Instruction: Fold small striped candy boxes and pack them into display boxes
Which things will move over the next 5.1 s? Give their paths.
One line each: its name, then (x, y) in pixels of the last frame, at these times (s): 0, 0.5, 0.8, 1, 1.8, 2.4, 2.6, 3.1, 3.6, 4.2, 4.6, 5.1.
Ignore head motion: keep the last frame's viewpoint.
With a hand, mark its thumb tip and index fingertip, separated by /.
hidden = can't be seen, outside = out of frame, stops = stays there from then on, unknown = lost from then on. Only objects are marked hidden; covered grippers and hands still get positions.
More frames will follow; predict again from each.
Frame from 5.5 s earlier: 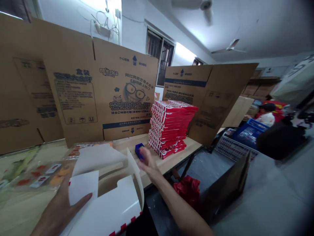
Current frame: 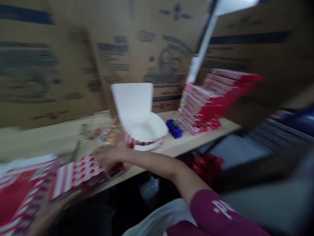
red-striped display box with white interior: (143, 128) (143, 128) (143, 128) (149, 135) (150, 130) stops
bunch of small striped candy boxes: (83, 176) (115, 132) (154, 79) (150, 96) (149, 141) (149, 140) (150, 138) stops
bunch of small striped candy boxes: (202, 100) (202, 100) (202, 100) (202, 100) (202, 100) (202, 100) (202, 100) (207, 98) (215, 96) (115, 169) (99, 173) (96, 173)

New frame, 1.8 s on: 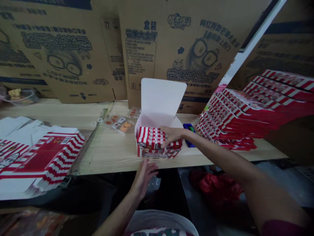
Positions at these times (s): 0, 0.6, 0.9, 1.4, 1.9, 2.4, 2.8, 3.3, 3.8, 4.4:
red-striped display box with white interior: (159, 131) (159, 131) (159, 131) (159, 131) (159, 131) (159, 131) (159, 131) (159, 131) (159, 131) (162, 143)
bunch of small striped candy boxes: (238, 109) (238, 109) (238, 109) (241, 110) (251, 110) (116, 158) (107, 156) (104, 156) (122, 96) (162, 117)
left hand: (146, 158)/(149, 157) (152, 153)/(155, 158) (161, 131)/(158, 129) unknown
right hand: (161, 147)/(157, 132) (153, 143)/(157, 134) (156, 139)/(157, 127) (270, 118)/(253, 125) (266, 117)/(254, 119) (134, 172)/(142, 142) (118, 169)/(124, 145) (110, 169)/(104, 141) (148, 125)/(155, 81) (170, 114)/(162, 106)

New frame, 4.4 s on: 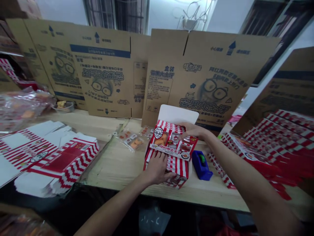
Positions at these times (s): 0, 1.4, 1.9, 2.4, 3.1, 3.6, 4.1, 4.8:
red-striped display box with white interior: (169, 167) (168, 158) (165, 159) (162, 162) (160, 162) (161, 162) stops
bunch of small striped candy boxes: (173, 140) (166, 144) (166, 144) (166, 144) hidden hidden hidden hidden
left hand: (176, 174)/(168, 156) (155, 152)/(159, 146) (148, 141)/(151, 139) (149, 147)/(148, 131) (151, 181)/(156, 161) (151, 173)/(154, 162) (155, 175)/(158, 162) (158, 180)/(160, 169)
right hand: (181, 139)/(173, 130) (166, 141)/(163, 134) (183, 147)/(178, 140) (176, 151)/(172, 143) (169, 185)/(167, 163) (169, 177)/(165, 166) (176, 171)/(169, 164) (175, 183)/(168, 173)

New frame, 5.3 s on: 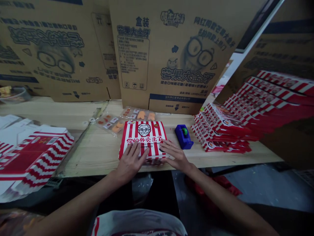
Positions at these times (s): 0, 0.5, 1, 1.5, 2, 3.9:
left hand: (146, 158)/(149, 149) (143, 155)/(145, 150) (137, 151)/(142, 146) (138, 150)/(141, 146) (138, 150)/(141, 146) (145, 151)/(143, 146)
right hand: (161, 160)/(159, 145) (162, 154)/(157, 151) (189, 137)/(188, 135) (188, 137)/(188, 140) unknown

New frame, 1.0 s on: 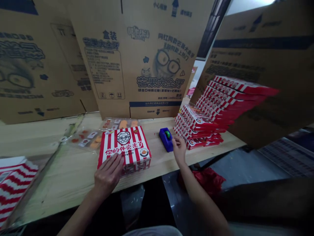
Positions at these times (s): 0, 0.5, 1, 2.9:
left hand: (120, 165)/(125, 160) (121, 164)/(124, 159) (121, 165)/(124, 159) (129, 164)/(126, 159)

